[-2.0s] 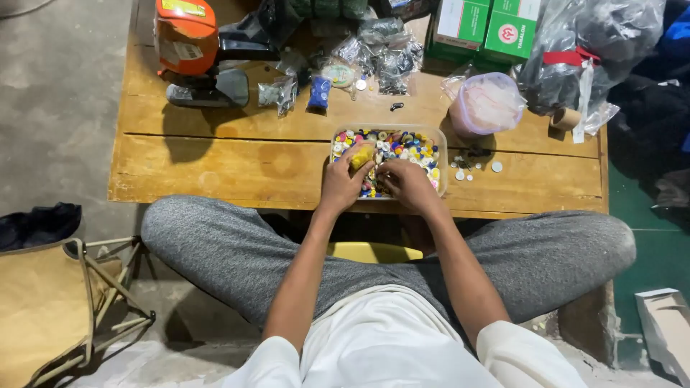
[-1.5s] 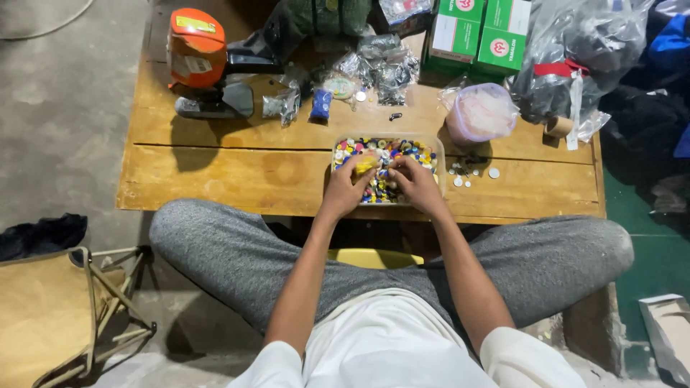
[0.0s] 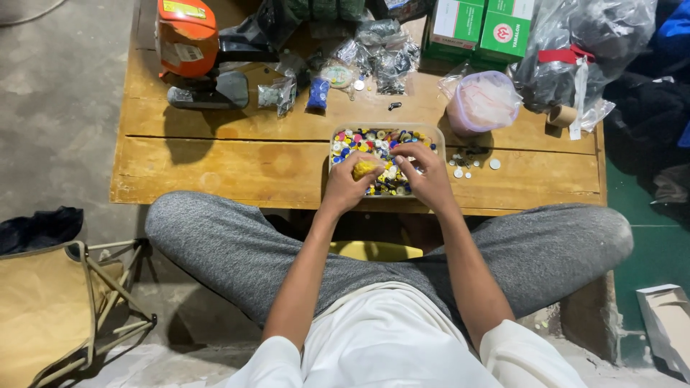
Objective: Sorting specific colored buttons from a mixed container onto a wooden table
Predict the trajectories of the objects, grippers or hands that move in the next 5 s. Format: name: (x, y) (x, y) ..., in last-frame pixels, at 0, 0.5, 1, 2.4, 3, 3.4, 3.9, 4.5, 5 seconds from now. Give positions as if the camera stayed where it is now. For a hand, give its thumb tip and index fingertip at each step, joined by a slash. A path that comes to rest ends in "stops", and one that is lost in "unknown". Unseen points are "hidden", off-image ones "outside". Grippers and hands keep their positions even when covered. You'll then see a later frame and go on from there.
left hand: (386, 172)/(380, 159) (382, 167)/(378, 160) (379, 167)/(373, 158) (384, 168)/(375, 157) (381, 186)/(385, 167) (383, 172)/(374, 156) stops
right hand: (396, 157)/(389, 151) (385, 178)/(379, 171) (404, 163)/(394, 149) (392, 168)/(386, 159) (384, 170)/(378, 165) (389, 173)/(386, 156) (394, 172)/(385, 159) (392, 169)/(384, 156) (404, 159)/(399, 149)

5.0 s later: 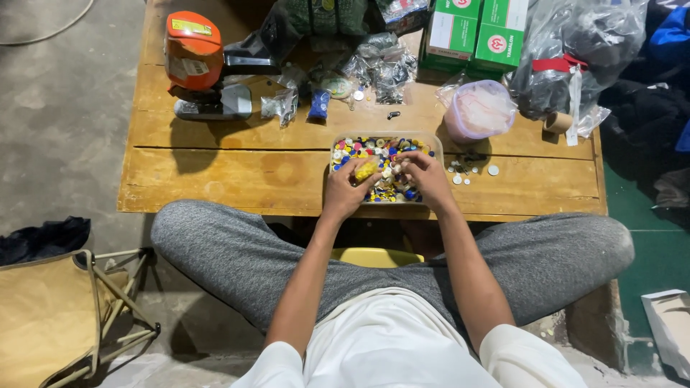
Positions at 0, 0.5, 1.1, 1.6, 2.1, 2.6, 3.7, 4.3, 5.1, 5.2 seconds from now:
left hand: (382, 177)/(372, 160) (381, 174)/(369, 155) (386, 176)/(373, 160) (378, 168)/(371, 160) (369, 164)/(368, 159) (376, 168)/(373, 160) (378, 175)/(365, 156) stops
right hand: (403, 165)/(398, 156) (397, 168)/(396, 152) (401, 160)/(395, 152) (400, 169)/(392, 159) (402, 166)/(397, 160) (394, 163)/(393, 157) (388, 172)/(384, 158) (400, 166)/(396, 149) (393, 167)/(394, 154) (391, 168)/(392, 154)

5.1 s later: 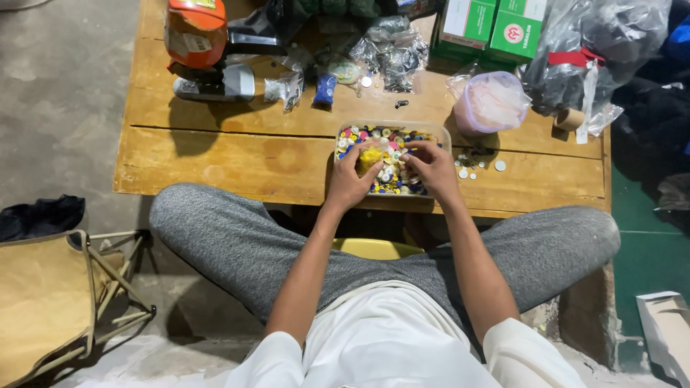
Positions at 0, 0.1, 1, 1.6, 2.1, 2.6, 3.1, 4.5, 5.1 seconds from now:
small clear bag of yellow buttons: (371, 155) (372, 156) (373, 163) (378, 167) (373, 155) (368, 150) (371, 153) (372, 156) (377, 168)
left hand: (385, 165)/(376, 145) (386, 165)/(377, 145) (390, 166)/(385, 154) (395, 177)/(391, 161) (386, 168)/(372, 140) (385, 165)/(370, 141) (383, 168)/(374, 151) (385, 167)/(382, 148) (387, 179)/(387, 160)
right hand: (400, 158)/(402, 145) (398, 160)/(401, 145) (404, 164)/(397, 155) (400, 162)/(396, 152) (387, 185)/(385, 155) (399, 168)/(394, 149) (407, 169)/(399, 141) (400, 160)/(400, 150) (391, 159)/(388, 149)

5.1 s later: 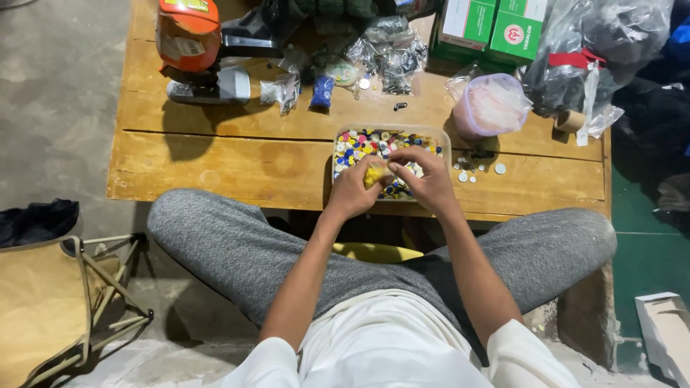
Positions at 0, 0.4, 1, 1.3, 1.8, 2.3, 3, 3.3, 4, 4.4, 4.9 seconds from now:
small clear bag of yellow buttons: (375, 174) (369, 166) (371, 162) (374, 162) (371, 164) (374, 169) (367, 159) (362, 156) (368, 163) stops
left hand: (385, 185)/(385, 166) (386, 173)/(377, 162) (386, 173)/(378, 155) (388, 171)/(381, 156) (389, 171)/(379, 151) (393, 173)/(384, 161) (378, 166)/(372, 145) (374, 159)/(362, 145) (383, 167)/(374, 156) stops
right hand: (390, 165)/(387, 155) (397, 168)/(390, 156) (397, 164)/(394, 150) (397, 169)/(394, 142) (396, 167)/(402, 143) (394, 161)/(393, 155) (392, 163)/(387, 153) (377, 176)/(370, 165) (403, 167)/(393, 162) (385, 173)/(385, 152) (396, 163)/(390, 155)

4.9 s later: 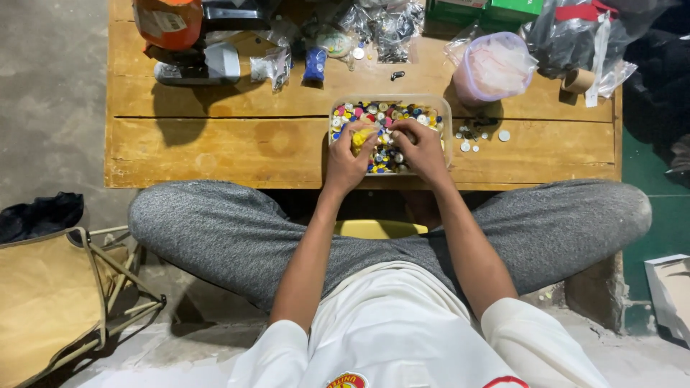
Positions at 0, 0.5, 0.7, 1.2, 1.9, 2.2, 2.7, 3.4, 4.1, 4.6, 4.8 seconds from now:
small clear bag of yellow buttons: (363, 135) (365, 137) (365, 137) (364, 138) (373, 148) (368, 133) (366, 132) (360, 127) (366, 136) (373, 144) (369, 143)
left hand: (377, 137)/(371, 129) (379, 139)/(374, 130) (380, 139)/(375, 130) (380, 136)/(372, 127) (394, 154)/(384, 141) (379, 142)/(371, 124) (382, 140)/(369, 119) (371, 131)/(360, 116) (385, 142)/(371, 125) (385, 157)/(382, 137) (388, 150)/(379, 135)
right hand: (393, 135)/(387, 126) (404, 130)/(394, 121) (403, 136)/(390, 128) (388, 151)/(387, 148) (388, 136)/(385, 129) (393, 143)/(390, 133) (395, 138)/(387, 124) (386, 153)/(385, 147) (390, 136)/(390, 132) (389, 132)/(385, 128) (398, 132)/(392, 125)

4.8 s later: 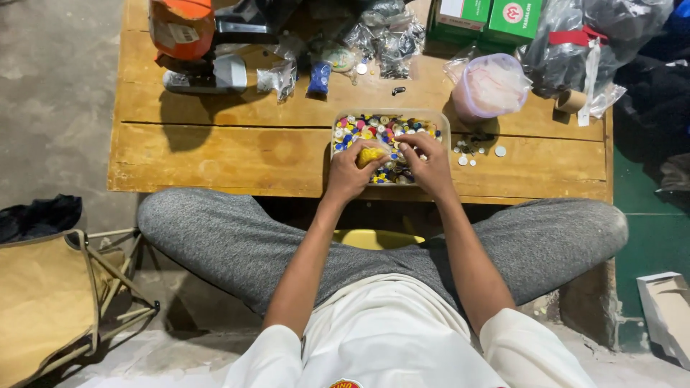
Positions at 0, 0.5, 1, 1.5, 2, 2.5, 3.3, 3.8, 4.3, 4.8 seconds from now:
left hand: (390, 161)/(382, 147) (379, 146)/(376, 140) (382, 149)/(376, 140) (383, 149)/(377, 141) (390, 159)/(381, 150) (380, 163)/(380, 141) (384, 155)/(374, 133) (381, 151)/(376, 135) (383, 148)/(376, 133) (385, 153)/(371, 129)
right hand: (400, 145)/(394, 137) (389, 174)/(386, 171) (381, 178)/(382, 174) (384, 180)/(384, 178) (396, 147)/(392, 141) (403, 142)/(395, 134) (394, 154)/(390, 147) (398, 153)/(394, 145) (387, 175)/(388, 170) (393, 164)/(391, 158)

